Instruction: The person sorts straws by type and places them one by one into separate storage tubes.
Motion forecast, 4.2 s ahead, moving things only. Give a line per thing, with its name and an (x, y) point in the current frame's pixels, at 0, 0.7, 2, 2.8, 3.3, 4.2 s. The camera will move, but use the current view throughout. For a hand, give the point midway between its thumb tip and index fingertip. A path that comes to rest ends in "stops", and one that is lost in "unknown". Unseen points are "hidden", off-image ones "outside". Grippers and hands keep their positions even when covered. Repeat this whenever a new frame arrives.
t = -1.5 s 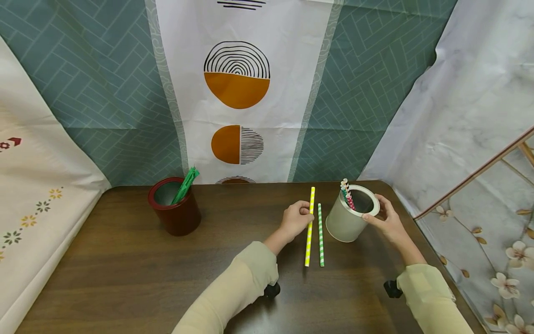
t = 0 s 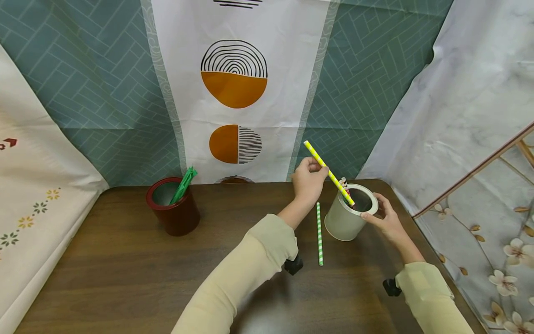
yellow paper straw: (330, 173) (338, 183) (349, 197) stops
left hand: (322, 165) (331, 173) (329, 190) (319, 218) (320, 233) (316, 240)

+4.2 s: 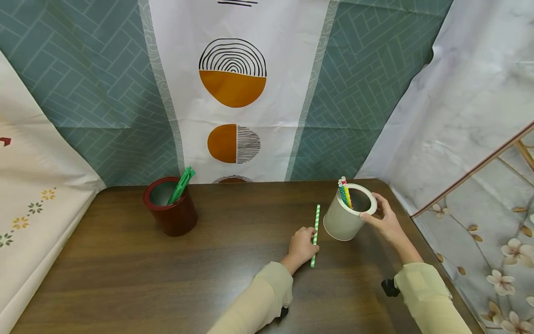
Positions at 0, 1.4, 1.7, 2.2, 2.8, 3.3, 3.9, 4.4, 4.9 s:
green and white striped straw: (315, 236) (314, 209) (313, 200) (317, 182) (324, 171) (334, 169) (340, 184) (346, 192) (347, 196)
left hand: (314, 240) (311, 214) (311, 205) (316, 189) (326, 177) (336, 176) (341, 190) (345, 198) (343, 200)

